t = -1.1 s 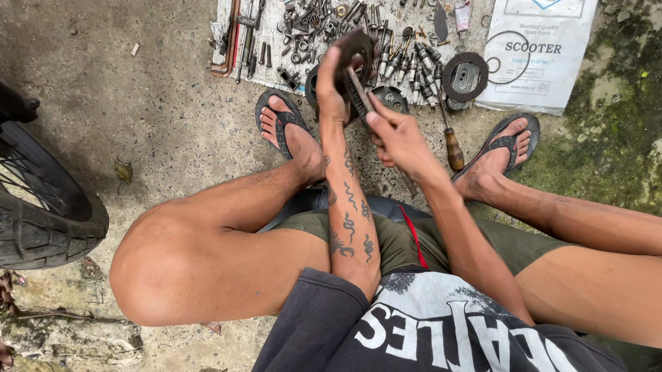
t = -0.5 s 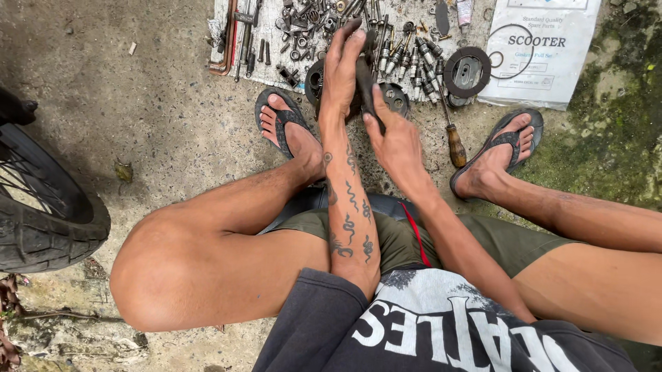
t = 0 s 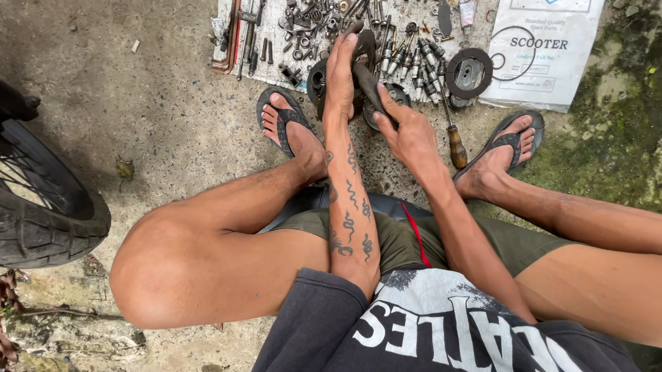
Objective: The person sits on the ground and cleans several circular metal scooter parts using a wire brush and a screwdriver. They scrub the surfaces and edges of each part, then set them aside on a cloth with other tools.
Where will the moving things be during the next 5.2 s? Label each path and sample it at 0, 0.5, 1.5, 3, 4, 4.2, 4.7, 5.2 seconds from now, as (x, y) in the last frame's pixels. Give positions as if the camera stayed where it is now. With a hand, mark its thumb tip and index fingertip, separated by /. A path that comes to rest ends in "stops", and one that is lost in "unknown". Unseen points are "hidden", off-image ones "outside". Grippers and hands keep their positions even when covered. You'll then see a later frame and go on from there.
dark ring-shaped clutch plate: (361, 60) (389, 79) (374, 52) (366, 63) (356, 74) (377, 82) (377, 110) (388, 118)
wire brush: (376, 98) (425, 100) (394, 117) (395, 95) (446, 105) (447, 109) (480, 113) (494, 102)
left hand: (351, 39)/(362, 23) (366, 45)/(380, 56) (368, 51)/(365, 18) (350, 50)/(372, 37) (336, 48)/(350, 45) (362, 61)/(370, 56) (375, 98)/(376, 99) (376, 93)/(366, 94)
right hand: (376, 122)/(379, 94) (404, 93)/(416, 105) (387, 112)/(386, 88) (404, 99)/(410, 64) (433, 91)/(460, 74) (435, 112)/(439, 105) (462, 105)/(469, 112) (480, 96)/(484, 102)

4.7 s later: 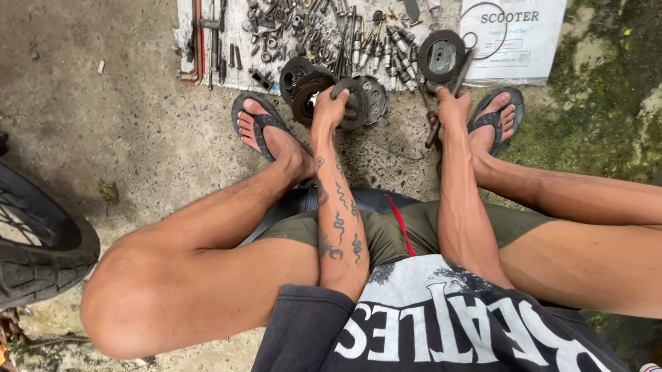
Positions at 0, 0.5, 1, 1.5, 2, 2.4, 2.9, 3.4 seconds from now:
notched ring-shaped clutch plate: (442, 56) (439, 61) (347, 66) (329, 90) (347, 90) (353, 90) (353, 11) outside
wire brush: (452, 95) (467, 82) (394, 63) (393, 100) (397, 114) stops
wooden-handled screwdriver: (430, 116) (430, 116) (430, 116) (430, 116) (423, 107) (417, 108) (432, 69) (388, 95)
left hand: (347, 91)/(348, 92) (344, 87)/(336, 89) (318, 48)/(338, 44) (299, 67)/(336, 43) (307, 64)/(339, 60) (317, 54)/(343, 58) outside outside
right hand: (435, 88)/(443, 95) (453, 76)/(458, 82) (385, 70)/(392, 68) (386, 103)/(396, 102) (419, 111)/(440, 97) (414, 106)/(416, 104) (417, 37)/(419, 19) (377, 48)/(368, 3)

